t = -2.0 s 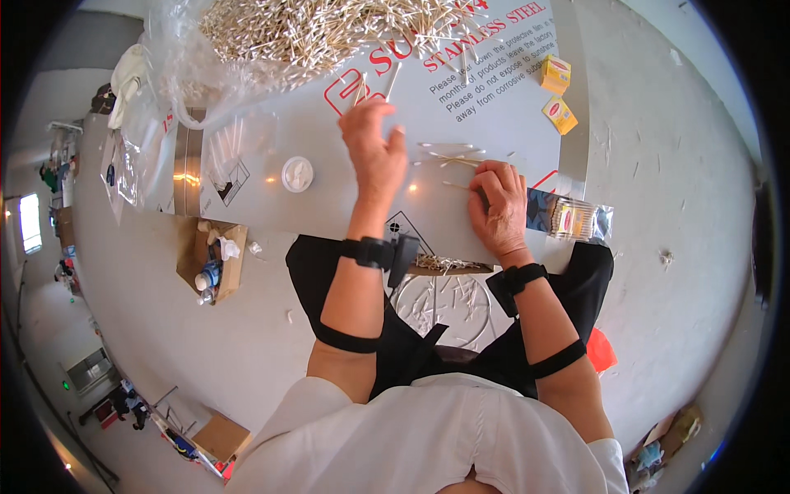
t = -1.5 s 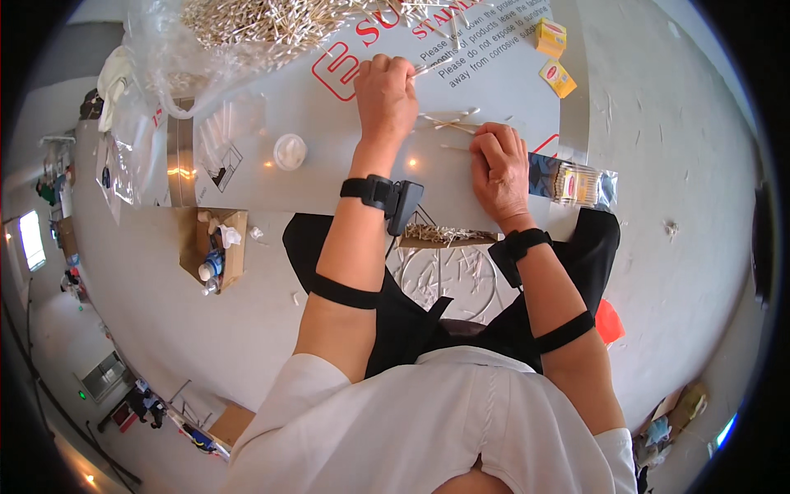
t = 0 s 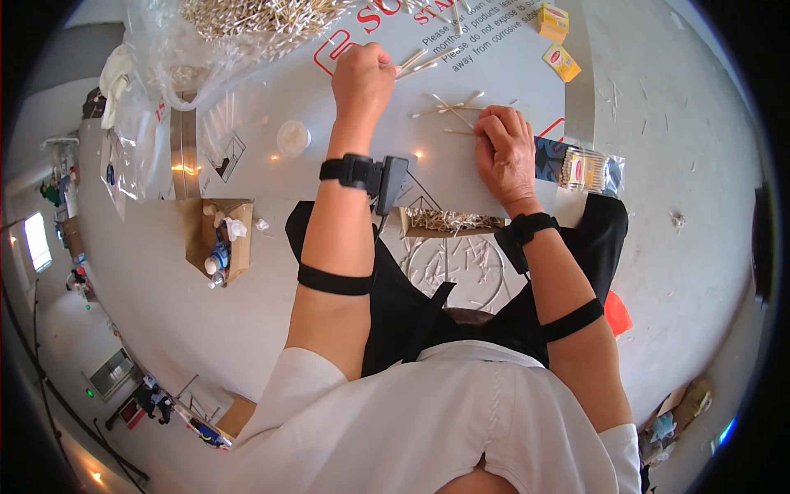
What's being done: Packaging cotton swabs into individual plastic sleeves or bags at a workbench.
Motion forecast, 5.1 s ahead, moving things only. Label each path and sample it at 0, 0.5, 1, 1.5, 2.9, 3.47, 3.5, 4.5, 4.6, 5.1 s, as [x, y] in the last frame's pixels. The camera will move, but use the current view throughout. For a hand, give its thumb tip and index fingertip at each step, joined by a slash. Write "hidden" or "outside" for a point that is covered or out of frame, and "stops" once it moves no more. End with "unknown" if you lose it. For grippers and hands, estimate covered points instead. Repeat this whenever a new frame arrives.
loose handful of cotton swabs: hidden hidden hidden hidden [438, 47] [453, 60] [456, 60] [446, 58] [443, 57] [432, 45]
left hand: [390, 67]/[384, 65] [392, 60]/[385, 61] [450, 228]/[444, 223] [400, 76]/[393, 58] [411, 52]/[426, 30] [428, 49]/[439, 40] [432, 52]/[441, 45] [432, 51]/[427, 49] [418, 33]/[419, 29] [466, 73]/[465, 68]

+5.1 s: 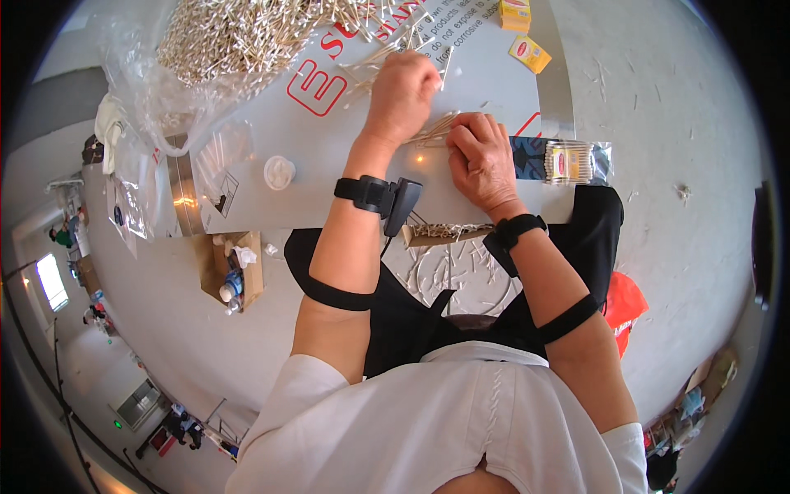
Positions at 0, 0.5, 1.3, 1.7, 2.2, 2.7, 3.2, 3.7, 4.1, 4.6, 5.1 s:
bunch of wooden cotton swabs: [432, 130] [432, 130] [432, 130] [438, 128] [433, 129] [429, 129] [432, 126] [440, 120] [448, 119] [444, 133] [443, 125]
left hand: [437, 81]/[434, 76] [427, 231]/[425, 227] [399, 104]/[389, 96] [418, 127]/[414, 118] [468, 74]/[460, 72] [378, 95]/[379, 89] [402, 114]/[402, 101] [410, 109]/[413, 101] [467, 170]/[448, 114] [426, 175]/[406, 121] [428, 178]/[394, 133]

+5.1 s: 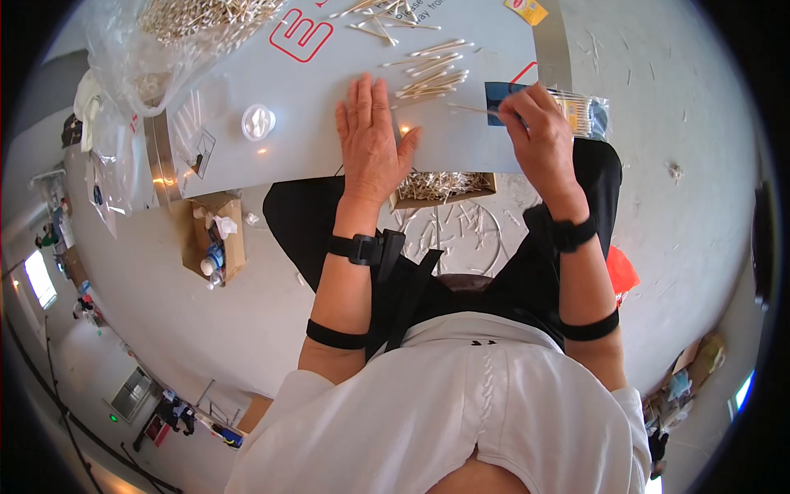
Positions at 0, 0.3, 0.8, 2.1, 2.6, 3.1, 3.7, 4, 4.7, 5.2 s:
bunch of wooden cotton swabs: [431, 73] [431, 73] [431, 73] [447, 69] [447, 74] stops
left hand: [415, 128]/[379, 80] [416, 128]/[389, 84] [422, 125]/[426, 122] [416, 53]/[397, 28] [428, 91]/[430, 79] [476, 111]/[430, 58] [449, 89]/[431, 47] [437, 85]/[438, 79] [462, 128]/[433, 72] [427, 108]/[383, 68]
right hand: [506, 113]/[509, 111] [494, 144]/[499, 143] [507, 153]/[511, 150] [480, 30]/[466, 19] [511, 77]/[504, 64] [517, 85]/[510, 75] [500, 90]/[499, 81] [500, 89]/[497, 81] [516, 86]/[501, 72] [524, 83]/[508, 62]

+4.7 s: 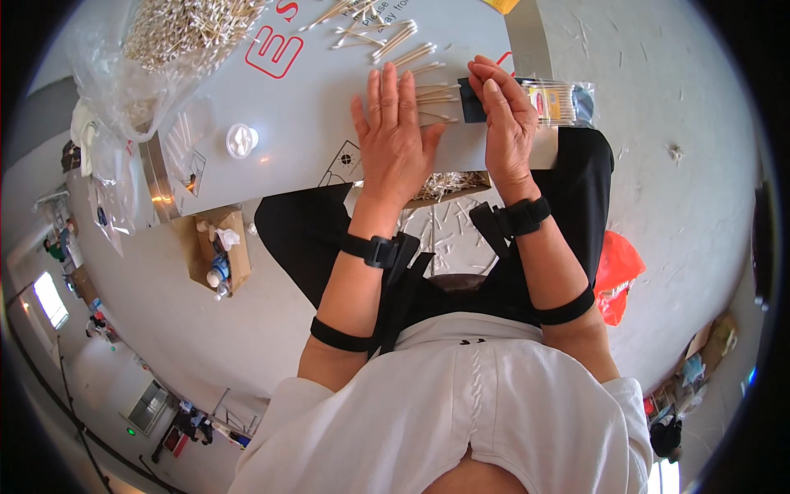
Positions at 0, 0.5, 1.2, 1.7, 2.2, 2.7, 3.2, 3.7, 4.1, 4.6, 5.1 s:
bunch of wooden cotton swabs: [425, 82] [418, 80] [419, 86] [423, 88] [431, 91] [436, 93] [440, 100] [438, 100] [432, 100] [426, 79] [426, 84]
left hand: [443, 127]/[407, 73] [400, 112]/[355, 76] [418, 127]/[413, 109] [413, 128]/[420, 116] [422, 104]/[421, 102] [422, 107]/[421, 105] [424, 106]/[423, 104] [416, 100]/[423, 96] [433, 132]/[429, 108] [436, 99]/[402, 53] [413, 60]/[398, 31]
right hand: [491, 79]/[476, 67] [499, 75]/[482, 55] [496, 123]/[498, 124] [447, 147]/[432, 143] [446, 148]/[432, 147] [462, 111]/[458, 91] [465, 103]/[463, 85] [463, 105]/[459, 94] [480, 101]/[480, 89] stops

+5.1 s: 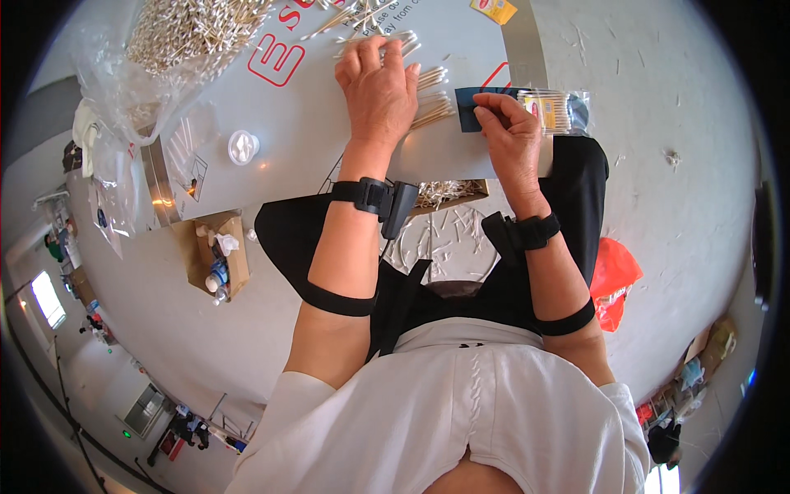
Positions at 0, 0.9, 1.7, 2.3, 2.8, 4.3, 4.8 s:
bunch of wooden cotton swabs: [426, 94] [433, 109] [441, 114] stops
left hand: [413, 70]/[399, 42] [391, 84]/[378, 54] [456, 151]/[417, 93] [427, 159]/[403, 115] [439, 120]/[413, 75] [432, 128]/[428, 121] [429, 129]/[431, 122]
right hand: [476, 110]/[474, 99] [478, 76]/[454, 55] [496, 91]/[473, 68] [487, 96]/[472, 73] [496, 95]/[478, 78] [490, 93]/[474, 79] [490, 93]/[474, 79]

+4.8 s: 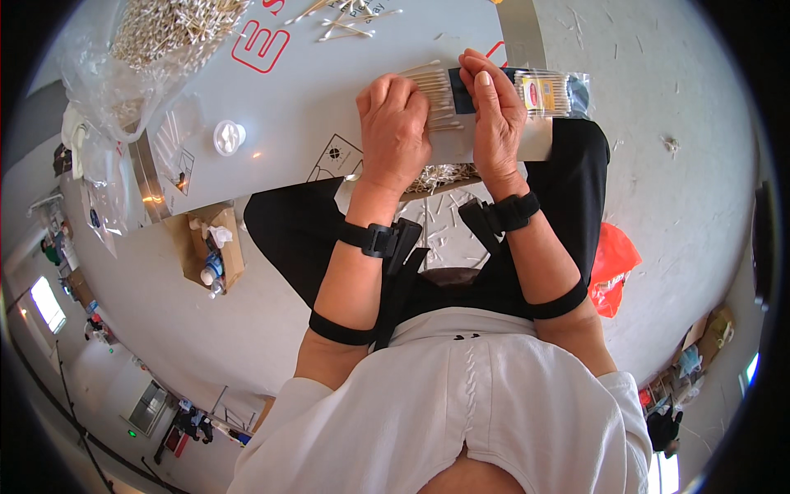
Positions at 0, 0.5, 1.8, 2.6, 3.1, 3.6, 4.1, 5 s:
left hand: [421, 111]/[423, 104] [425, 94]/[424, 66] [419, 131]/[386, 71] [438, 111]/[392, 52] [382, 64]/[368, 33] [384, 114]/[367, 85] [438, 131]/[408, 80] [465, 135]/[427, 71]
right hand: [484, 73]/[467, 59] [485, 74]/[467, 60] [496, 67]/[479, 45] [490, 62]/[472, 39] [472, 55]/[461, 31] [478, 134]/[473, 127] [466, 149]/[464, 139] [470, 106]/[467, 99]

